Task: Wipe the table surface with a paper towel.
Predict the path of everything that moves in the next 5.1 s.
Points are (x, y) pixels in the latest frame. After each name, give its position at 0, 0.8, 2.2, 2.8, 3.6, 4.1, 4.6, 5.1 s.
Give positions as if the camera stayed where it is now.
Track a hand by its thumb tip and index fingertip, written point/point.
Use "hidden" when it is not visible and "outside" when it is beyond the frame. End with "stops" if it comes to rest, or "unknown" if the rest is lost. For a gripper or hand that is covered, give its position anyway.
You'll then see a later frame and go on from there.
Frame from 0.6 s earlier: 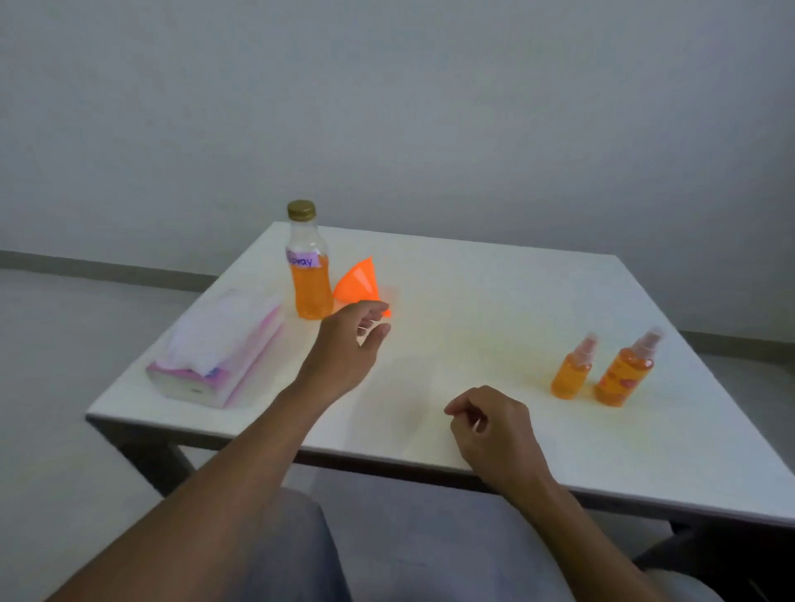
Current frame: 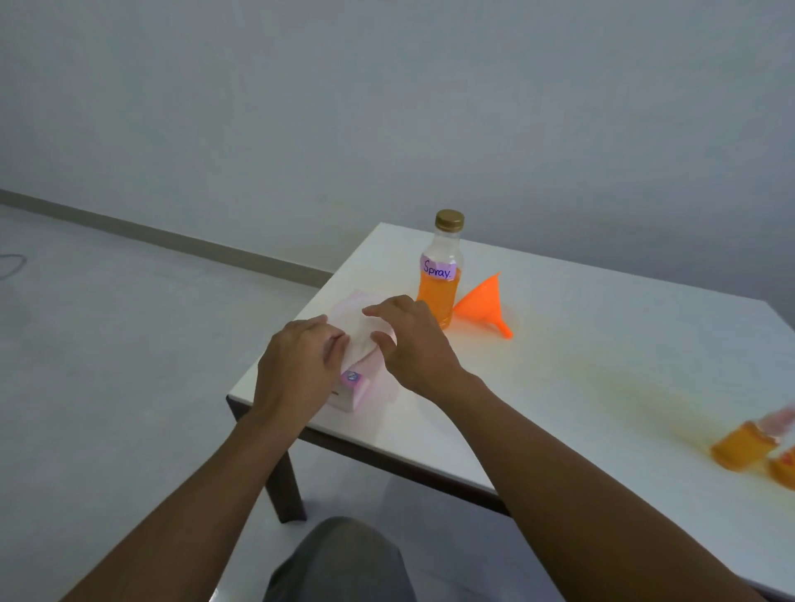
white paper towel: (356, 326) (519, 342) hidden (558, 363) (646, 363) (697, 407) (684, 367) (643, 426)
left hand: (348, 335)/(331, 330) (498, 319)/(507, 324) (511, 383)/(504, 354) (509, 384)/(505, 357) (506, 384)/(504, 357) (507, 385)/(504, 360) (504, 385)/(503, 358) (511, 386)/(509, 359)
right hand: (379, 332)/(369, 316) (568, 335)/(561, 327) (607, 416)/(569, 368) (574, 394)/(535, 367) (596, 368)/(570, 337) (654, 408)/(639, 363) (641, 359)/(629, 334) (598, 441)/(554, 400)

